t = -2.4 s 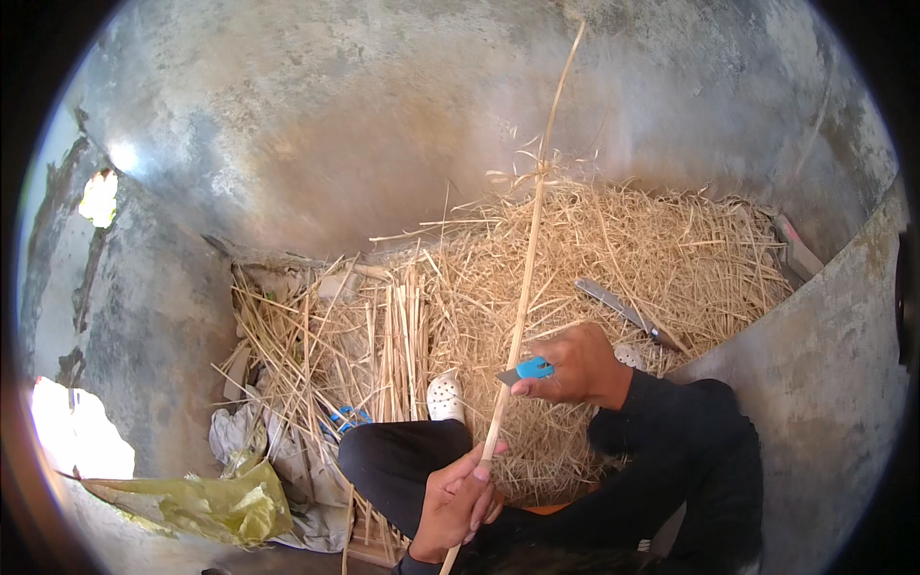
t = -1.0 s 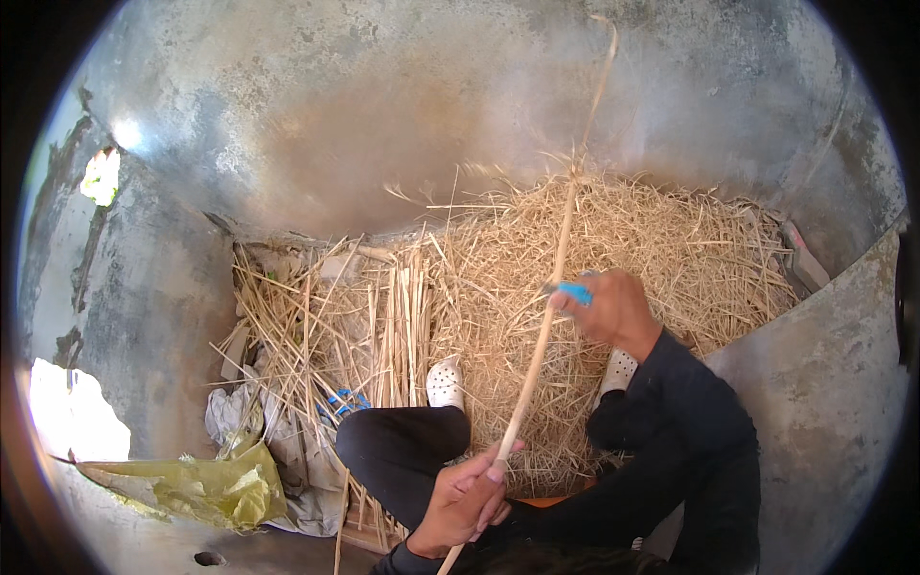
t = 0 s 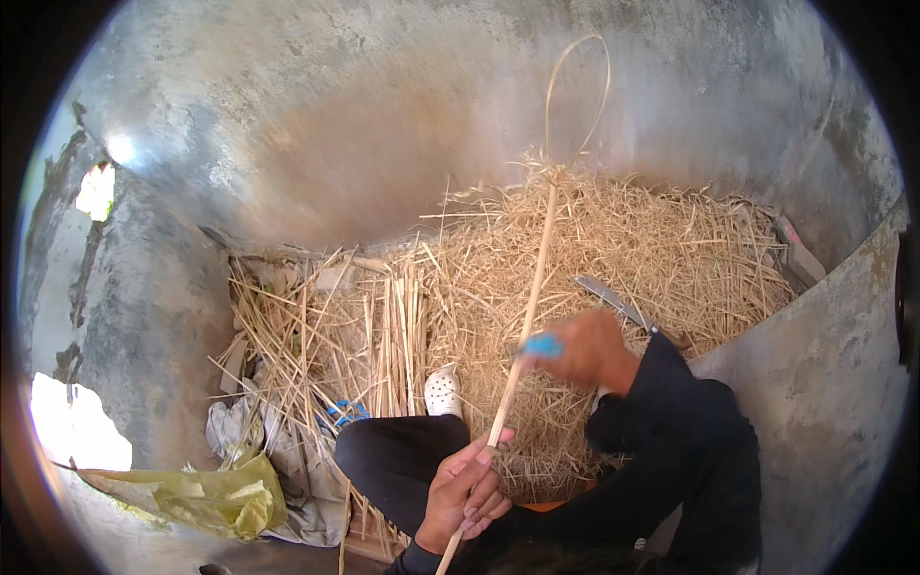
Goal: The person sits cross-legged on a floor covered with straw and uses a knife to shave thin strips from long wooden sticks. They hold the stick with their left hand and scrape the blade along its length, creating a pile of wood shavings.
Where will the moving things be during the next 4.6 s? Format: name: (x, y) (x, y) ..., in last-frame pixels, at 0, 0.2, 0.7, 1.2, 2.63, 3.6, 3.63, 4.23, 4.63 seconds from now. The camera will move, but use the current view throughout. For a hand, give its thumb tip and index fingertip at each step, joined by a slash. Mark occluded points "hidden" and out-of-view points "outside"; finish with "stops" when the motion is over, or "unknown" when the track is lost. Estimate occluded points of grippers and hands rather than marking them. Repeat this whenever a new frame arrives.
long thin bamboo strip: (519, 359) (526, 368) (512, 362) (512, 365) (519, 357) (518, 358) (520, 359) (527, 358) (546, 380)
blue utility knife: (543, 346) (573, 287) (537, 378) (538, 358) (532, 397) (554, 332) (552, 345) (557, 337) (627, 234)
left hand: (483, 453)/(512, 431) (483, 462)/(512, 440) (475, 458)/(503, 435) (479, 462)/(503, 439) (494, 476)/(490, 443) (488, 480)/(491, 434) (489, 480)/(492, 433) (490, 486)/(494, 445) (502, 487)/(505, 451)
right hand: (529, 358)/(566, 345) (536, 336)/(568, 331) (518, 380)/(551, 360) (524, 360)/(548, 351) (514, 400)/(555, 375) (523, 373)/(561, 356) (522, 379)/(562, 360) (538, 333)/(576, 324) (601, 230)/(635, 263)

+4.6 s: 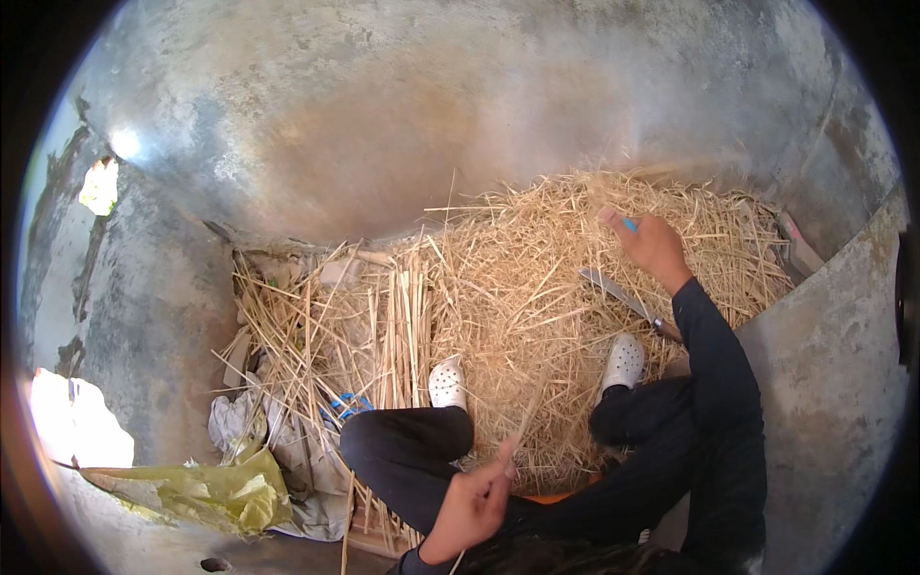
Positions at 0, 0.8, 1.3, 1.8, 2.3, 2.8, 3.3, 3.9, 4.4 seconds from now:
long thin bamboo strip: (551, 367) (516, 349) (520, 350) (529, 353) (557, 361) (450, 307) (509, 373) (510, 402) (486, 411)
blue utility knife: (628, 224) (532, 376) (541, 353) (570, 281) (622, 221) (585, 293) (549, 337) (557, 339) (521, 406)
left hand: (507, 474)/(510, 439) (494, 459)/(488, 423) (498, 462)/(493, 426) (498, 474)/(498, 436) (508, 483)/(512, 453) (450, 346)/(457, 315) (484, 416)/(513, 393) (495, 487)/(507, 453) (481, 506)/(487, 471)
right hand: (603, 220)/(636, 253) (515, 376)/(561, 359) (524, 360)/(564, 347) (543, 307)/(571, 304) (600, 219)/(636, 245) (563, 301)/(591, 301) (521, 348)/(567, 335) (525, 372)/(567, 360) (492, 442)/(539, 404)

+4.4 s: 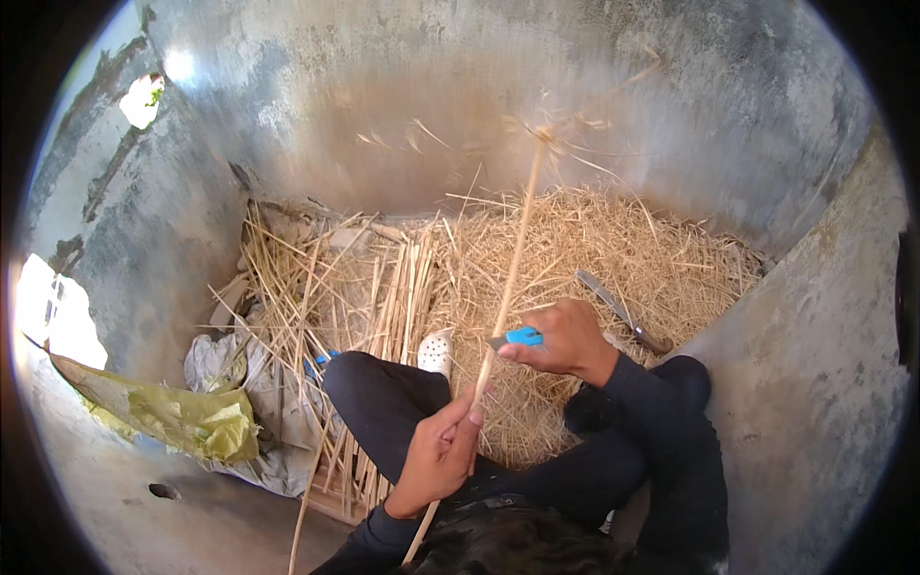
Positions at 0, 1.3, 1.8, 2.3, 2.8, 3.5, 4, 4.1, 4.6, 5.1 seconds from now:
long thin bamboo strip: (500, 325) (494, 297) (537, 296) (564, 307) (525, 289) (512, 277) (524, 278) (528, 279) (534, 295) (524, 287)
blue utility knife: (525, 336) (522, 287) (568, 254) (608, 222) (532, 324) (538, 294) (571, 268) (540, 310) (554, 286) (543, 301)
left hand: (482, 415)/(489, 387) (473, 384)/(471, 357) (501, 397)/(501, 370) (520, 415)/(522, 380) (500, 367)/(506, 351) (494, 356)/(496, 336) (499, 365)/(505, 352) (498, 363)/(503, 345) (505, 384)/(504, 359) (501, 377)/(498, 352)
right hand: (498, 361)/(538, 343) (500, 299)/(536, 296) (546, 262)/(568, 275) (591, 214)/(617, 244) (528, 311)/(559, 317) (518, 311)/(555, 300) (551, 270)/(567, 274) (531, 303)/(551, 301) (531, 303)/(560, 307) (521, 320)/(557, 311)

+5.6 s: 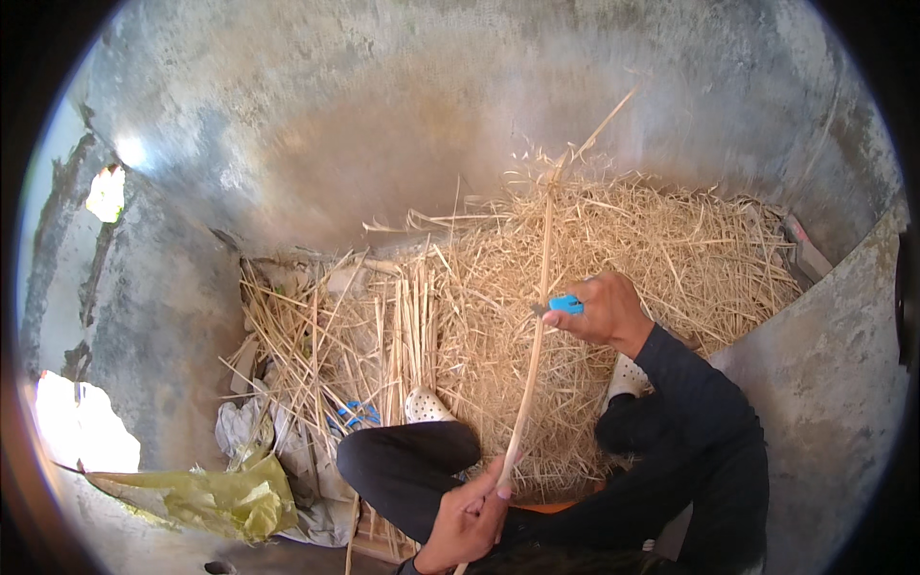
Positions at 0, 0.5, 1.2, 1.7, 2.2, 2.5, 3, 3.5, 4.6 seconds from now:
long thin bamboo strip: (533, 362) (555, 372) (590, 336) (500, 307) (518, 327) (515, 315) (562, 340) (499, 342) (523, 338)
blue utility knife: (565, 305) (613, 236) (646, 219) (584, 279) (535, 364) (535, 355) (610, 235) (548, 328) (552, 318)
left hand: (508, 485)/(515, 453) (513, 493)/(522, 466) (515, 485)/(531, 470) (489, 430)/(494, 406) (502, 436)/(499, 413) (501, 433)/(499, 405) (503, 500)/(508, 468) (481, 448)/(492, 429) (506, 460)/(508, 432)
right hand: (541, 321)/(581, 314) (591, 226)/(623, 260) (627, 196)/(622, 219) (579, 287)/(585, 279) (517, 391)/(561, 370) (524, 359)/(563, 343) (591, 233)/(622, 249) (535, 343)/(576, 333) (533, 330)/(572, 327)

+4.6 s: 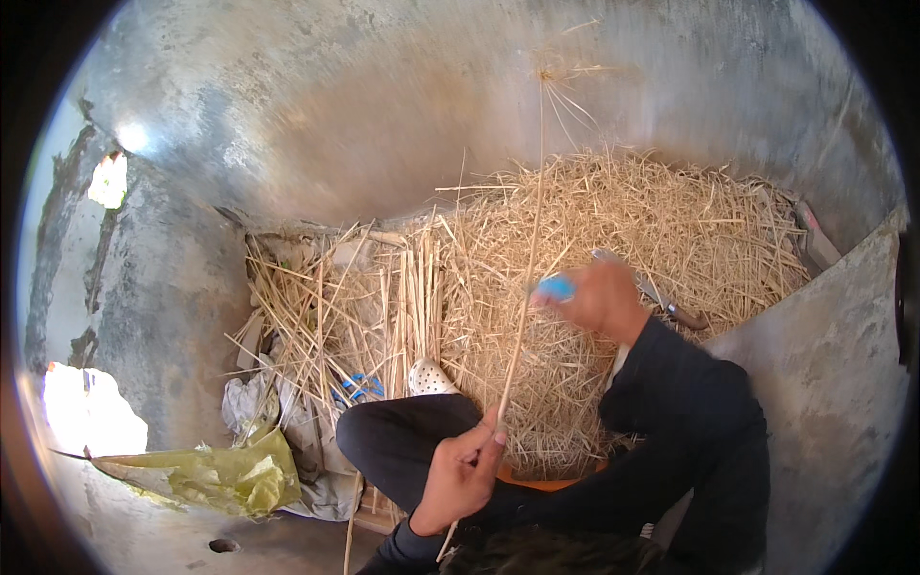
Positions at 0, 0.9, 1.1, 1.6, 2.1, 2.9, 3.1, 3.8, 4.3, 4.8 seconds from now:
long thin bamboo strip: (525, 309) (539, 302) (580, 322) (522, 302) (526, 291) (539, 297) (570, 314) (537, 71) (372, 239) (534, 260)
blue utility knife: (555, 289) (554, 311) (644, 189) (555, 298) (538, 338) (557, 298) (646, 185) (583, 251) (550, 274) (552, 301)
left hand: (504, 434)/(507, 405) (491, 456)/(493, 435) (495, 483)/(504, 461) (495, 421)/(510, 398) (499, 430)/(501, 398) (497, 448)/(503, 421) (490, 470)/(499, 443) (533, 366)/(532, 338) (404, 281)/(396, 248) (492, 352)/(504, 343)
right hand: (535, 301)/(576, 300) (540, 311)/(579, 303) (625, 190)/(652, 217) (527, 326)/(568, 312) (520, 356)/(565, 332) (547, 282)/(586, 288) (623, 173)/(652, 214) (549, 254)/(541, 265) (574, 277)/(566, 267) (536, 313)/(574, 286)

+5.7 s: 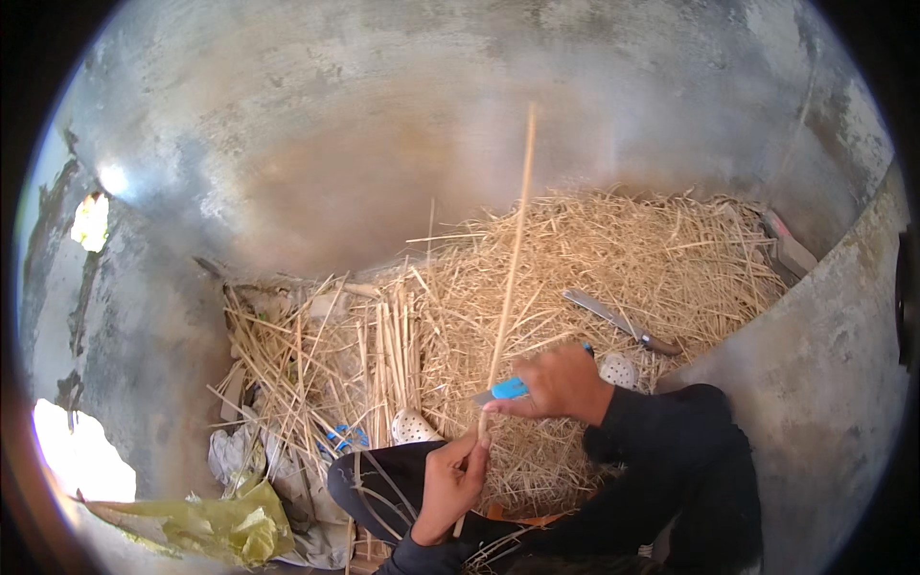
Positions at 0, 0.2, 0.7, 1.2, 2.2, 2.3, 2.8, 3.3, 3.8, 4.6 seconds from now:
long thin bamboo strip: (500, 338) (501, 329) (509, 366) (509, 392) (497, 372) (508, 382) (529, 397) (511, 395) (495, 379) (498, 368)
blue utility knife: (512, 388) (519, 367) (534, 342) (547, 309) (522, 364) (539, 321) (562, 292) (546, 316) (509, 393) (513, 384)
left hand: (486, 442)/(493, 440) (487, 440)/(494, 435) (492, 444)/(486, 462) (498, 455)/(494, 453) (491, 469)/(492, 467) (500, 482)/(500, 488) (509, 497)/(507, 495) (490, 502)/(485, 512) (485, 455)/(481, 463) (482, 468)/(481, 451)
right hand: (498, 395)/(544, 367) (503, 382)/(546, 350) (510, 372)/(556, 360) (522, 341)/(563, 332) (504, 391)/(544, 358) (519, 342)/(560, 327) (535, 310)/(569, 318) (531, 321)/(567, 327) (497, 393)/(538, 376) (503, 387)/(541, 372)

